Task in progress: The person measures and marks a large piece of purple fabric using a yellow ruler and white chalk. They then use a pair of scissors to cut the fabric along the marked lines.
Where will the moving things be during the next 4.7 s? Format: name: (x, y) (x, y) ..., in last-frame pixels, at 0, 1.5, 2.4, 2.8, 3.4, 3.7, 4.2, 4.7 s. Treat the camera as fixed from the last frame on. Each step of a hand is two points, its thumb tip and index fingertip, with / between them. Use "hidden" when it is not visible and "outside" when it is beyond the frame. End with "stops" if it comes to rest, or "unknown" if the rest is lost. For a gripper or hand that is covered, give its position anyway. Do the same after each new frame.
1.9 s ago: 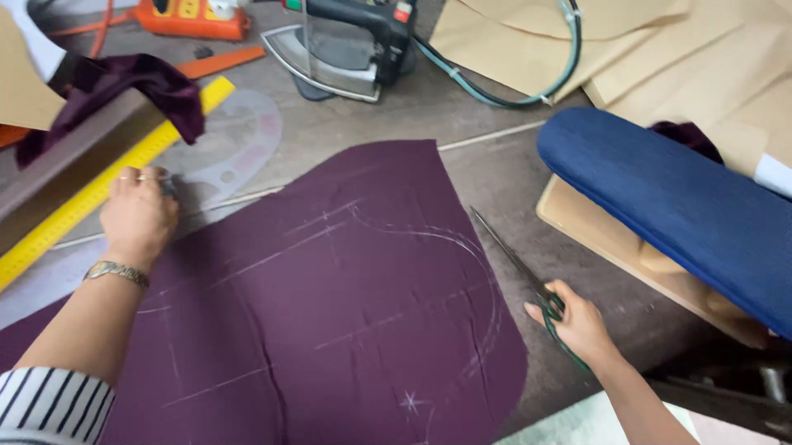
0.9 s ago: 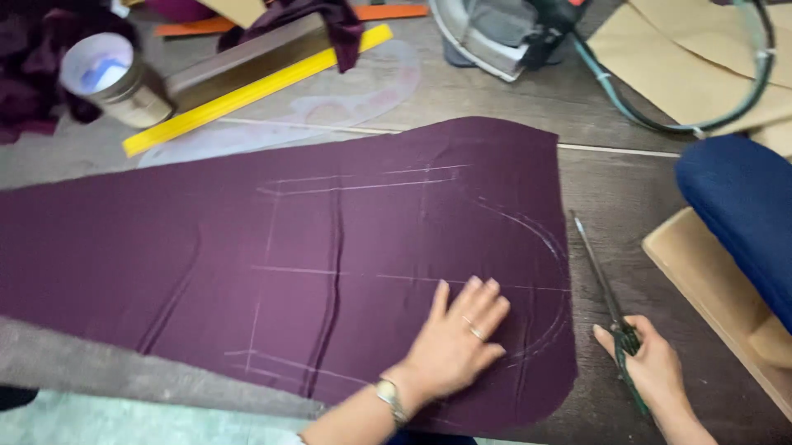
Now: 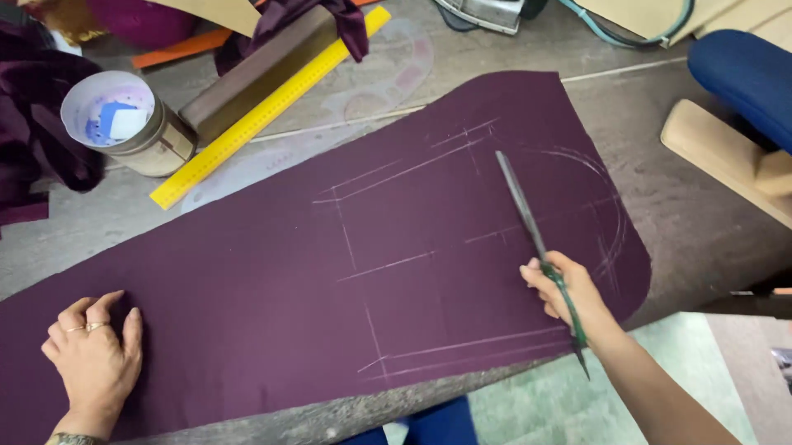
green-handled scissors: (544, 260) outside outside outside outside outside (437, 424) outside
left hand: (138, 316)/(115, 297) (312, 353)/(322, 330) (317, 336)/(330, 315) (315, 323)/(328, 307) (314, 328)/(328, 311) outside outside outside
right hand: (521, 268)/(536, 273) outside outside outside outside outside outside (435, 439)/outside

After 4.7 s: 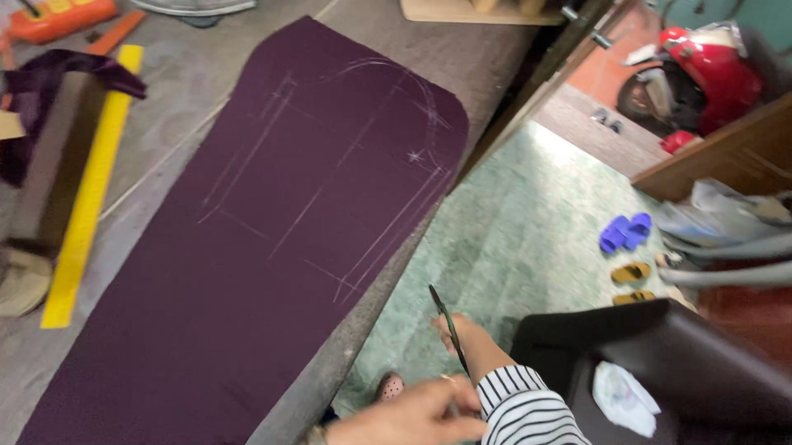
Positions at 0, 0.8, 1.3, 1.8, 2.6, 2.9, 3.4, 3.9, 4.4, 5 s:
green-handled scissors: (449, 325) (477, 319) (489, 334) (499, 347) (520, 367) (529, 363) (534, 359) (584, 337) (632, 307) (600, 330)
yellow ruler: (79, 194) (79, 194) (108, 186) (136, 228) (351, 268) (346, 274) (346, 272) (390, 245) outside outside
left hand: (484, 428)/(477, 419) (202, 229)/(193, 216) (110, 241)/(64, 229) (115, 294)/(94, 283) (300, 314)/(297, 316) (302, 313)/(301, 315) (302, 311)/(300, 316) (282, 274)/(285, 270) (558, 354)/(535, 350) (569, 353)/(545, 339)
right hand: (433, 320)/(440, 330) (467, 332)/(485, 332) unknown

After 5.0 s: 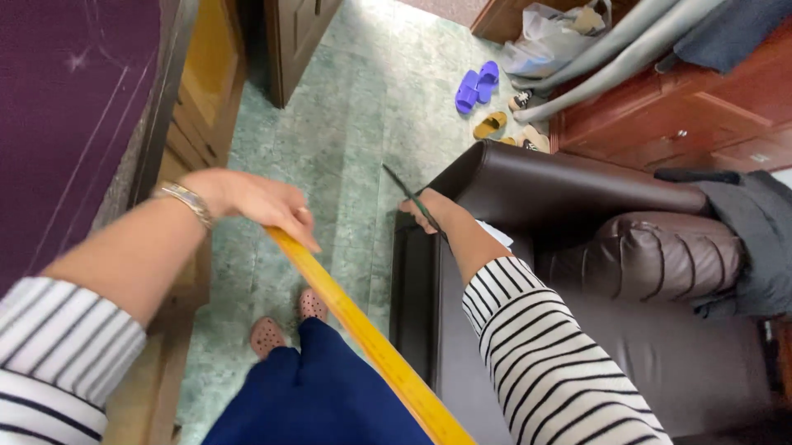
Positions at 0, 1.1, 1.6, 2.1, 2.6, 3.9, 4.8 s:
green-handled scissors: (412, 198) (323, 206) (351, 193) (344, 192) (330, 198) (317, 197) (339, 194)
yellow ruler: (371, 340) (336, 383) (356, 338) (344, 335) (325, 339) (323, 359) (327, 351)
left hand: (320, 247)/(289, 243) (323, 260)/(282, 244) (322, 255)/(335, 251) (318, 253)/(334, 251) (297, 258)/(314, 255) (306, 266)/(320, 272) (310, 272)/(331, 302)
right hand: (395, 207)/(405, 218) (307, 214)/(315, 227) (337, 199)/(348, 213) (338, 203)/(346, 216) (327, 206)/(338, 218) (306, 202)/(326, 213) (339, 203)/(347, 215)

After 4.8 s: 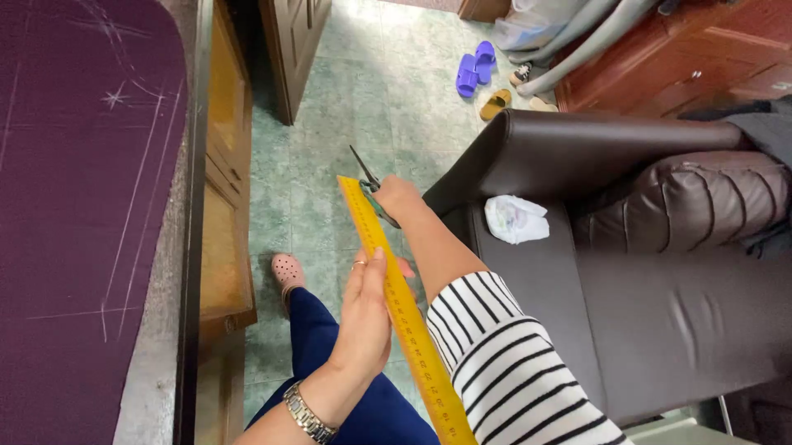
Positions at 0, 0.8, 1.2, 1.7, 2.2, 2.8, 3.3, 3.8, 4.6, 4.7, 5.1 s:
green-handled scissors: (372, 185) (368, 196) (368, 196) (367, 194) (279, 85) (162, 189) (180, 195) (390, 192) (238, 266) (239, 266) (237, 280)
yellow ruler: (410, 324) (399, 308) (396, 306) (398, 305) (388, 303) (398, 353) (404, 358) (113, 342) outside outside outside
left hand: (378, 249)/(403, 275) (403, 261)/(379, 231) (416, 261)/(360, 238) (420, 265)/(358, 238) (421, 288)/(408, 260) (414, 305)/(415, 274) (422, 309)/(428, 283) (7, 303)/(96, 272) outside/(10, 367) outside outside/(17, 366)
right hand: (374, 195)/(384, 205) (371, 205)/(383, 214) (361, 209)/(380, 214) (359, 208)/(379, 211) (297, 142)/(314, 109) (255, 203)/(210, 173) (266, 213)/(225, 180) (380, 211)/(382, 196) (230, 290)/(249, 280) (242, 286)/(259, 279) (242, 305)/(258, 288)

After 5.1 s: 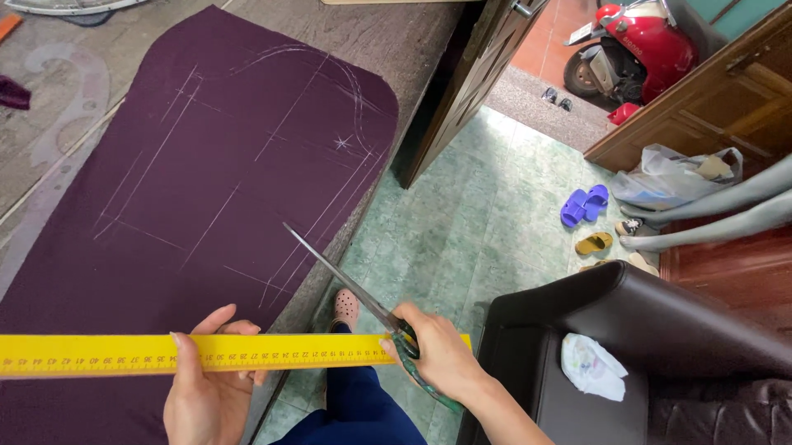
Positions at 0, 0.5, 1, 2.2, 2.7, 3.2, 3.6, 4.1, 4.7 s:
green-handled scissors: (384, 318) (402, 321) (412, 333) (402, 310) (376, 327) (316, 298) (258, 294) stops
yellow ruler: (233, 352) (249, 328) (262, 340) outside outside outside stops
left hand: (177, 333)/(235, 310) (294, 370)/(313, 378) (242, 381)/(243, 326) outside outside (135, 407)/(74, 381) outside outside outside
right hand: (381, 339)/(394, 331) (397, 349)/(409, 341) (410, 365)/(422, 350) (402, 339)/(410, 334) (375, 353)/(389, 346) (310, 315)/(327, 313) (249, 310)/(270, 307) (252, 312)/(273, 302) (255, 316)/(273, 305)

